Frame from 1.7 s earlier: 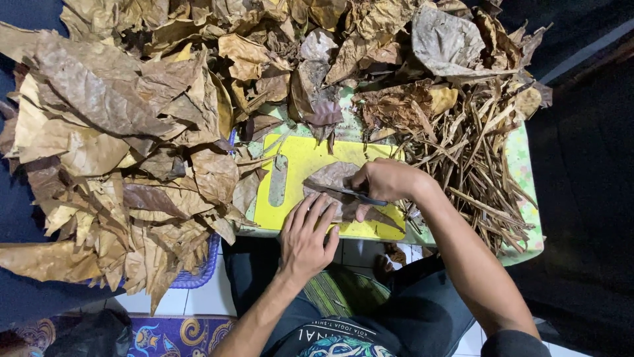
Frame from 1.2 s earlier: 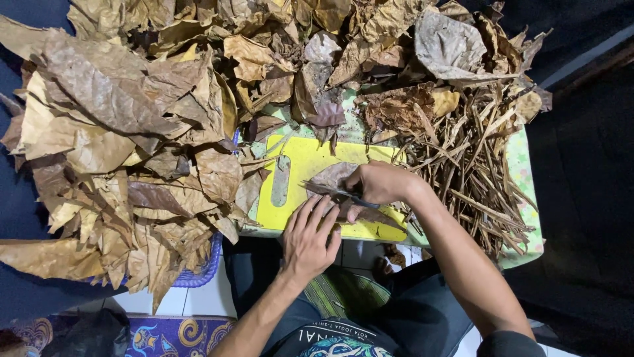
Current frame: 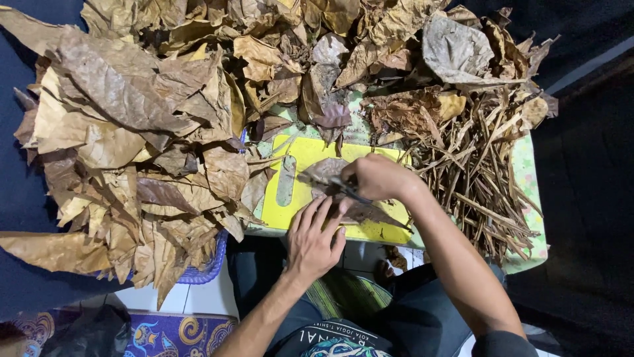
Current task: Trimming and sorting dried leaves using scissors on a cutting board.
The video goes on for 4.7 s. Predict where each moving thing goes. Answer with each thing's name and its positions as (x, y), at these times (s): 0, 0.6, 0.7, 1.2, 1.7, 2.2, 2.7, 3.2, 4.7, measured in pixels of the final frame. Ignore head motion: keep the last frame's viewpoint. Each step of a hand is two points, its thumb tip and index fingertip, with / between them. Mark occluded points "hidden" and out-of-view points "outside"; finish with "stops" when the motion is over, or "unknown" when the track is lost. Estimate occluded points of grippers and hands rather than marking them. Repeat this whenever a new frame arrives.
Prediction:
metal scissors with dark handles: (342, 186) (373, 185) (363, 188) (351, 205) (356, 213) (433, 222) (411, 228) (401, 216) (394, 214)
grey-brown leaf half: (362, 211) (333, 208) (333, 208) (328, 207) (335, 206) (366, 198) (330, 190) (327, 192) (320, 194)
thin leaf midrib stem: hidden (364, 202) hidden hidden hidden (390, 197) (359, 196) (355, 196) (359, 203)
left hand: (341, 227)/(342, 212) (336, 229)/(335, 210) (332, 226)/(333, 211) (300, 210)/(306, 195) (289, 201)/(298, 175) (373, 202)/(372, 191) (330, 183)/(337, 186) (327, 185)/(329, 185) (338, 194)/(344, 193)
right hand: (347, 210)/(351, 193) (385, 202)/(382, 183) (377, 202)/(373, 183) (368, 220)/(362, 200) (373, 225)/(368, 207) (424, 238)/(430, 216) (418, 260)/(415, 231) (423, 233)/(397, 213) (421, 226)/(400, 214)

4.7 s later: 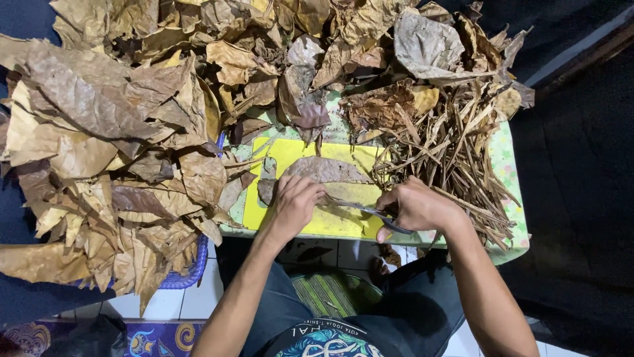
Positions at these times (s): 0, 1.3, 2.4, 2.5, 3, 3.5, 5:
left hand: (318, 194)/(324, 193) (333, 228)/(328, 212) stops
right hand: (401, 222)/(380, 211) (388, 227)/(376, 208) (371, 230)/(370, 208) (375, 235)/(373, 212) (377, 237)/(381, 215) (374, 236)/(367, 177) (365, 235)/(359, 197)

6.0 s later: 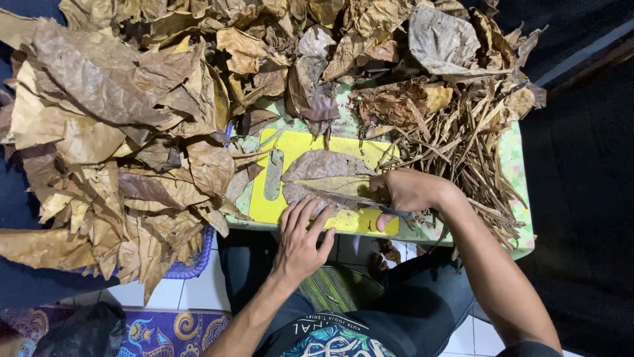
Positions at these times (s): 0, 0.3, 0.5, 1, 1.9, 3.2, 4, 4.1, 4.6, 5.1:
metal scissors with dark handles: (381, 207) (378, 207) (382, 207) (371, 205) (363, 202) (361, 204) (359, 205) (359, 205) (370, 212) (360, 212)
right hand: (378, 231)/(373, 198) (374, 235)/(370, 201) (383, 234)/(379, 199) (367, 235)/(366, 204) (364, 228)/(364, 201) (366, 225)/(359, 167) (358, 232)/(353, 195) (362, 228)/(357, 199) (368, 243)/(369, 196) (355, 240)/(355, 208)

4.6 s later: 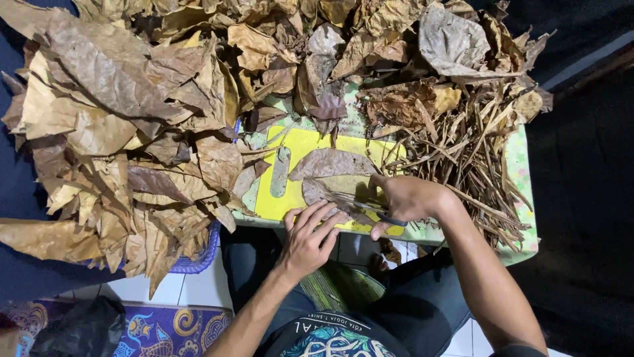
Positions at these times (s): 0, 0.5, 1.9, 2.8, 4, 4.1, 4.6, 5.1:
metal scissors with dark handles: (376, 211) (367, 211) (382, 208) (370, 204) (358, 207) (358, 207) (350, 206) (345, 204)
left hand: (338, 228)/(343, 214) (338, 229)/(344, 216) (353, 240)/(348, 214) (346, 236)/(344, 215) (332, 229)/(331, 210) stops
right hand: (374, 242)/(375, 196) (362, 239)/(361, 207) (394, 222)/(386, 207) (381, 212)/(369, 198) (374, 209)/(360, 198) (376, 205)/(362, 198) (365, 215)/(354, 203) (365, 211)/(348, 203)

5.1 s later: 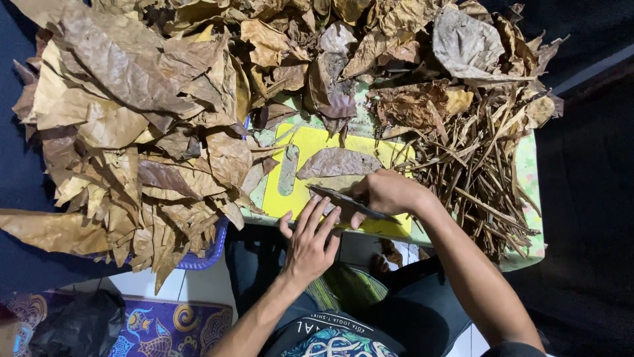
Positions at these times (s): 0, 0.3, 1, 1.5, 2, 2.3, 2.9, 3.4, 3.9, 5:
metal scissors with dark handles: (354, 204) (348, 203) (355, 170) (365, 140) (358, 136) (358, 142) stops
grey-brown leaf half: (339, 163) (339, 163) (339, 163) (339, 163) (339, 163) (330, 171) (339, 139) (326, 204) (325, 204) (321, 191)
grey-brown leaf half: (344, 212) (340, 212) (337, 209) (342, 203) (347, 213) (350, 214) (345, 208) (328, 215) (332, 216) hidden
thin leaf midrib stem: (355, 204) (357, 206) (373, 195) (373, 195) (373, 195) (373, 195) (373, 195) (373, 195) (373, 195) hidden
left hand: (337, 230)/(340, 210) (338, 229)/(338, 211) (337, 233)/(334, 217) (346, 220)/(345, 209) (334, 215)/(338, 206) (331, 213)/(342, 208) (327, 206)/(329, 198) (305, 193)/(322, 179) (326, 214)/(334, 188) (317, 206)/(319, 206)
right hand: (372, 212)/(355, 203) (357, 215)/(353, 207) (370, 196)/(366, 159) (377, 168)/(389, 145) (376, 163)/(375, 152) (352, 172)/(341, 152) (351, 141)/(347, 142) (340, 219)/(339, 190) (338, 213)/(338, 182) (327, 196)/(328, 174)

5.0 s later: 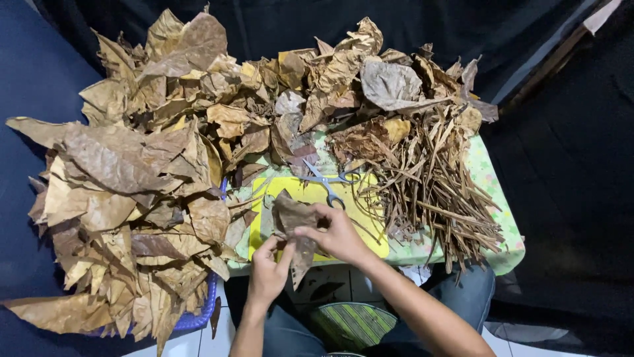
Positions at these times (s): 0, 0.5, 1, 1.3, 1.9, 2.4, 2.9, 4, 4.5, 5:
grey-brown leaf half: (297, 230) (94, 210) (79, 187) (87, 183) (91, 202) stops
thin leaf midrib stem: hidden (318, 201) (325, 202) (325, 205) (431, 182) (457, 147) hidden hidden hidden hidden
long crumpled tan leaf: (337, 71) (337, 71) (337, 71) (337, 71) (337, 71) (337, 71) (337, 71) (314, 60) (329, 50) (345, 45)
left hand: (293, 244)/(296, 244) (105, 231)/(101, 238) (132, 198)/(112, 187) (121, 199)/(82, 175) (299, 243)/(304, 234) (300, 236)/(304, 228) (302, 229)/(304, 223) stops
right hand: (294, 232)/(294, 213) (326, 233)/(313, 221) (330, 226)/(326, 218) (336, 227)/(327, 214) (421, 185)/(417, 182) (455, 153)/(456, 144) (333, 187)/(315, 173) (314, 48)/(305, 36) (354, 26)/(351, 24) (322, 109)/(292, 111)

